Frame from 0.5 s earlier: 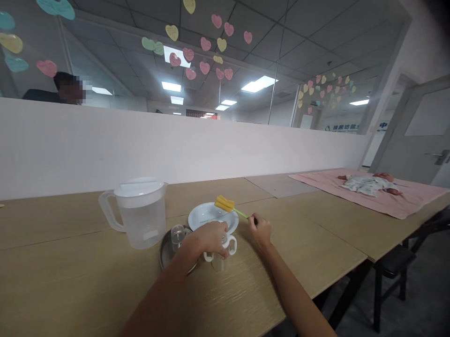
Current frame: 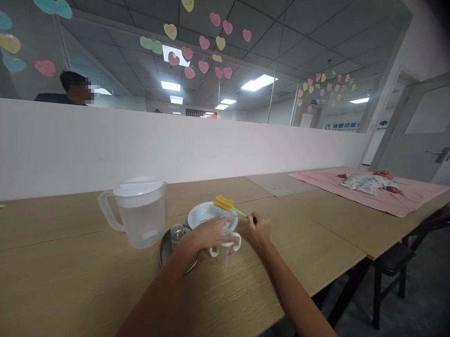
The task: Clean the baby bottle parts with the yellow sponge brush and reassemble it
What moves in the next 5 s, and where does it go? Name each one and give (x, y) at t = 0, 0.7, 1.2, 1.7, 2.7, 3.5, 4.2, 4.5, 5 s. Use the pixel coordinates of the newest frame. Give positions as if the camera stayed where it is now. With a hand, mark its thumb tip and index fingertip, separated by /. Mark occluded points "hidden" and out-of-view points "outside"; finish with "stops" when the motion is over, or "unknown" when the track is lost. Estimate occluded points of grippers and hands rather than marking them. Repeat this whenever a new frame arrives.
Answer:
yellow sponge brush with green handle: (230, 206) (229, 206) (229, 206) (229, 208) (231, 205) (232, 204) (231, 218) (230, 218) (222, 226)
white bottle collar ring: (221, 225) (221, 225) (221, 225) (221, 225) (221, 225) (221, 225) (221, 225) (221, 225) (207, 229)
clear silicone nipple: hidden hidden (209, 204) (208, 204) (208, 202) (188, 249) (189, 252) stops
left hand: (235, 237)/(231, 226) (219, 226)/(211, 235) (207, 209)/(208, 204) (202, 205)/(209, 203) (206, 205)/(203, 206) (187, 248)/(190, 241) (194, 242)/(193, 239) (197, 241)/(197, 234) (206, 233)/(206, 229)
right hand: (252, 216)/(250, 222) (252, 216)/(249, 222) (251, 218)/(248, 223) (251, 217)/(248, 223) (253, 217)/(250, 221) (255, 214)/(253, 213) (255, 213)/(254, 213) (246, 215)/(246, 217) (240, 215)/(241, 218)

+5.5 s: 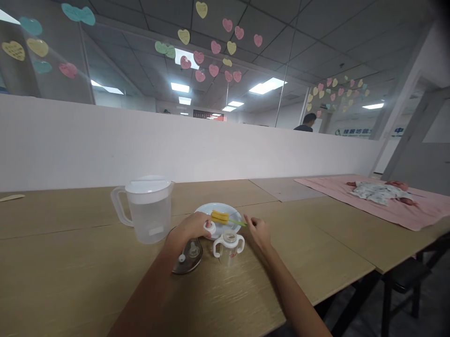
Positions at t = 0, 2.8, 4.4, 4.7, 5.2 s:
white bottle collar ring: (210, 227) hidden (190, 253) (185, 255) (192, 254)

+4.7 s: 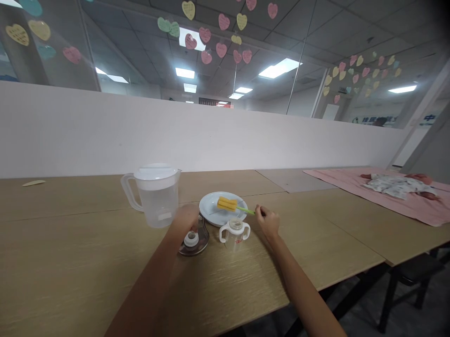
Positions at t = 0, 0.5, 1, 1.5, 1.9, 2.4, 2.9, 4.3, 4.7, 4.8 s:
yellow sponge brush with green handle: (233, 206) (233, 206) (236, 202) (249, 192) (251, 191) (239, 202) (240, 212) (249, 205) (242, 198) (243, 198)
clear baby bottle with white handles: (234, 233) (234, 233) (234, 234) (241, 217) (218, 193) (216, 197) (228, 210) (224, 198) (252, 232) (251, 233)
left hand: (196, 233)/(195, 230) (202, 228)/(201, 224) (241, 243)/(240, 227) (248, 224)/(249, 209) (224, 199)/(225, 184) (217, 202)/(222, 193) (229, 214)/(236, 204) (230, 203)/(228, 185) (264, 238)/(260, 209) (263, 241)/(261, 214)
right hand: (258, 206)/(258, 216) (258, 206)/(257, 216) (260, 204)/(257, 214) (266, 201)/(265, 214) (264, 200)/(266, 212) (256, 203)/(262, 216) (253, 208)/(255, 219) (256, 212)/(257, 216) (250, 224)/(253, 219) (250, 223)/(253, 220)

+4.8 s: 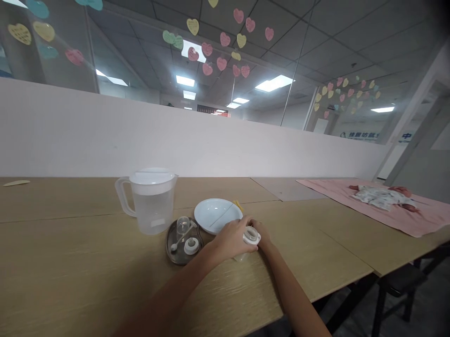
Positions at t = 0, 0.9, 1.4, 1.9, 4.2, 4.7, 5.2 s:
bottle straw with white weight and disc: (181, 239) (181, 239) (181, 239) (181, 239) (181, 239) (181, 240) (224, 204)
thin wire straw brush: (220, 216) (220, 216) (232, 211) (240, 210) (238, 212) (238, 215) (253, 212)
left hand: (258, 250)/(256, 222) (228, 221)/(218, 231) (224, 211)/(230, 212) (228, 213)/(233, 209) unknown
right hand: (245, 232)/(247, 228) (242, 229)/(245, 231) (247, 214)/(247, 224) (251, 217)/(247, 212) (254, 211)/(251, 209) (255, 211)/(252, 209) (265, 206)/(262, 208)

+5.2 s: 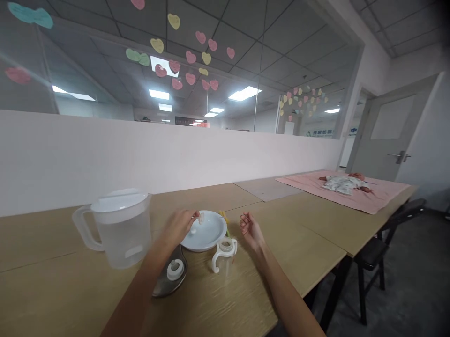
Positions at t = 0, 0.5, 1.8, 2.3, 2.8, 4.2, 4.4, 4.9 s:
bottle straw with white weight and disc: (198, 223) (216, 224) (209, 224) (210, 224) (207, 223) (211, 222) (212, 222) (215, 223)
thin wire straw brush: (235, 223) (233, 221) (229, 222) (225, 220) (226, 221) (225, 222) stops
left hand: (194, 217)/(198, 219) (206, 220)/(210, 219) (204, 218)/(209, 218) (207, 218)/(212, 217) (206, 218)/(210, 217) (208, 219)/(214, 218) (210, 219)/(216, 218) (212, 221)/(217, 217)
right hand: (248, 212)/(247, 215) (246, 211)/(242, 213) (242, 213)/(239, 217) (241, 213)/(238, 216) (241, 214)/(238, 217) (237, 218)/(234, 219) (235, 219)/(232, 220) (233, 219)/(229, 221)

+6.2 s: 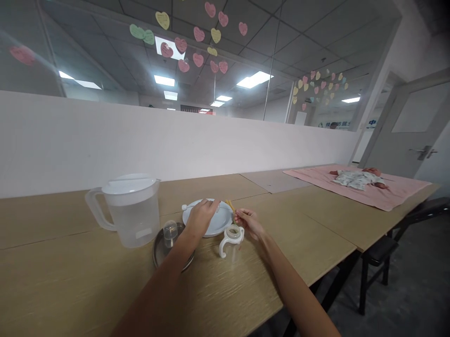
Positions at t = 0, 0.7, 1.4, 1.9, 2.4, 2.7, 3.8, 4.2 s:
bottle straw with white weight and disc: (195, 204) (221, 214) (217, 204) (210, 197) (211, 209) (207, 218) (215, 197) (232, 209)
thin wire straw brush: (228, 212) (202, 215) (233, 210) (248, 212) (245, 213) (245, 214) hidden hidden
left hand: (211, 210)/(218, 206) (222, 220)/(229, 215) (212, 210)/(219, 213) (204, 199)/(208, 199) (205, 210)/(210, 212) (201, 219)/(206, 222) (217, 194)/(215, 193) (233, 210)/(232, 208)
right hand: (236, 211)/(235, 214) (231, 215)/(231, 218) (245, 205)/(244, 209) (261, 204)/(262, 208) (253, 206)/(254, 210) (252, 206)/(254, 211) (243, 209)/(243, 215) (238, 214)/(237, 219)

